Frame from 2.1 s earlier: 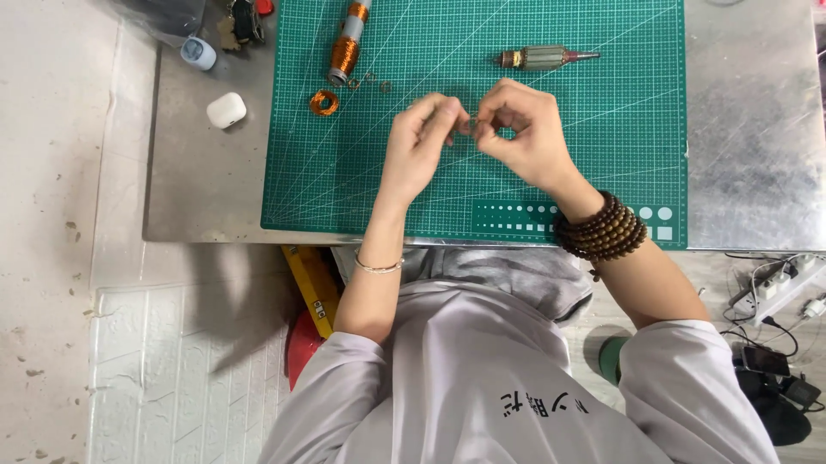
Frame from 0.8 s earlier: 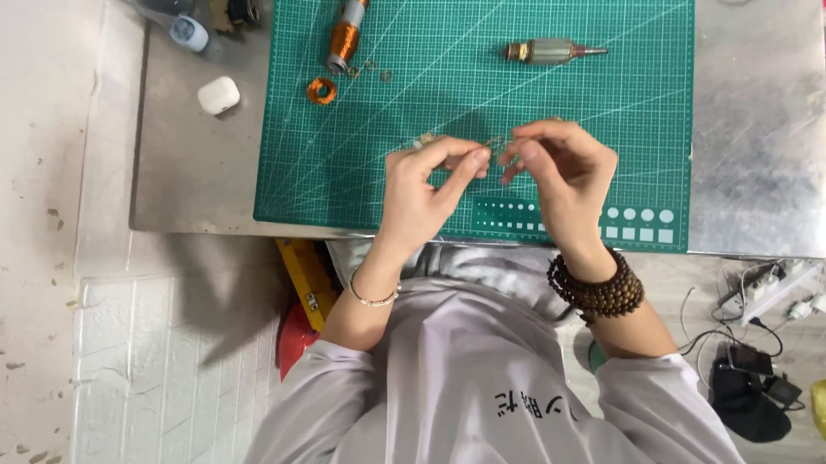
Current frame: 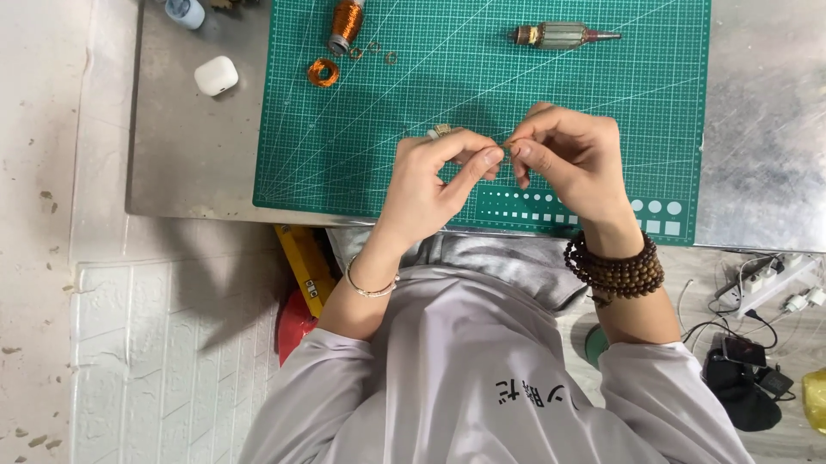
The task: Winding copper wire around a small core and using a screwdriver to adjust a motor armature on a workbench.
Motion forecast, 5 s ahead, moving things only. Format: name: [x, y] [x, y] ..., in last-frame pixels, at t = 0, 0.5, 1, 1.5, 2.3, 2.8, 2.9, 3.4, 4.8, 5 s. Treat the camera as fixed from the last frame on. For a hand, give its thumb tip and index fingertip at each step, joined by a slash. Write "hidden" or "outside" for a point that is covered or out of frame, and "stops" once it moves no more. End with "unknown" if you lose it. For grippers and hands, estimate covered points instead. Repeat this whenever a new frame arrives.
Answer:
left hand: [493, 148]/[503, 161] [495, 145]/[497, 151] [493, 151]/[496, 155] [495, 154]/[498, 156] [499, 158]/[504, 160] [499, 159]/[503, 161] [501, 159]/[504, 159] [498, 159]/[504, 163] [486, 148]/[495, 146] [500, 152]/[506, 146]
right hand: [513, 143]/[508, 147] [509, 159]/[509, 139] [516, 148]/[511, 146] [521, 140]/[525, 135] [513, 163]/[517, 151] [507, 169]/[515, 153] [507, 160]/[521, 140] [514, 149]/[515, 140] [507, 155]/[513, 158] [506, 154]/[513, 157]

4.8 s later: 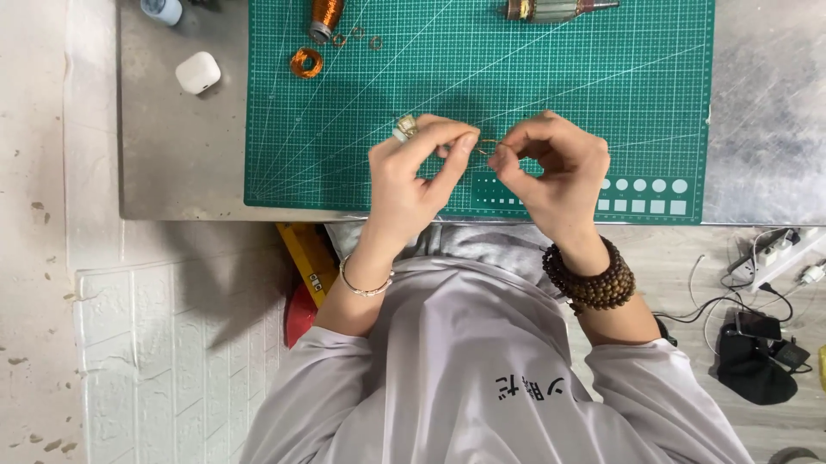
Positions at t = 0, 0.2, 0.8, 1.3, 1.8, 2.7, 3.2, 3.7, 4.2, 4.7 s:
left hand: [470, 137]/[480, 134] [485, 140]/[491, 134] [483, 162]/[485, 131] [486, 160]/[486, 152] [467, 133]/[472, 124] [476, 157]/[491, 141] [480, 156]/[488, 144] [466, 153]/[474, 142] [467, 149]/[478, 137] [469, 155]/[482, 147]
right hand: [495, 142]/[501, 146] [495, 141]/[501, 145] [505, 138]/[510, 145] [486, 152]/[491, 153] [498, 146]/[501, 150] [493, 143]/[495, 148] [496, 145]/[499, 151] [493, 148]/[495, 153] [492, 152]/[485, 153] [501, 148]/[497, 155]

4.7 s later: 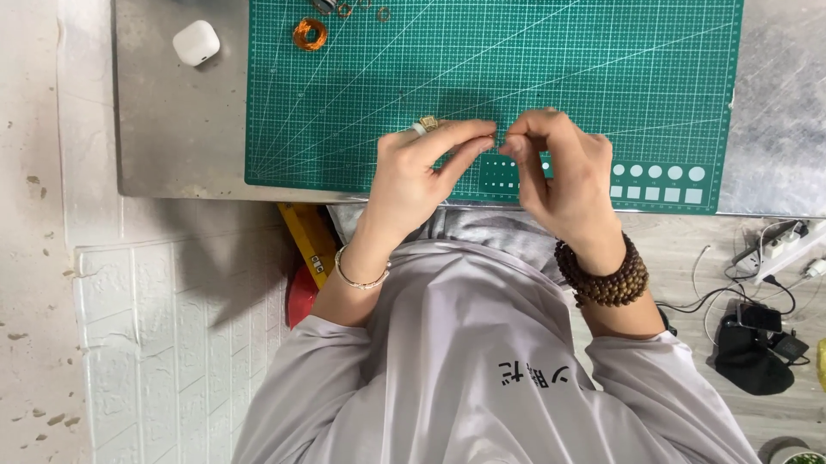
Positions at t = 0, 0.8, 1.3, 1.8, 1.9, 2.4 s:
right hand: [515, 130]/[511, 138] [498, 145]/[496, 145] [487, 155]/[494, 140] [504, 141]/[499, 159] [514, 125]/[509, 131] [505, 147]/[501, 146]

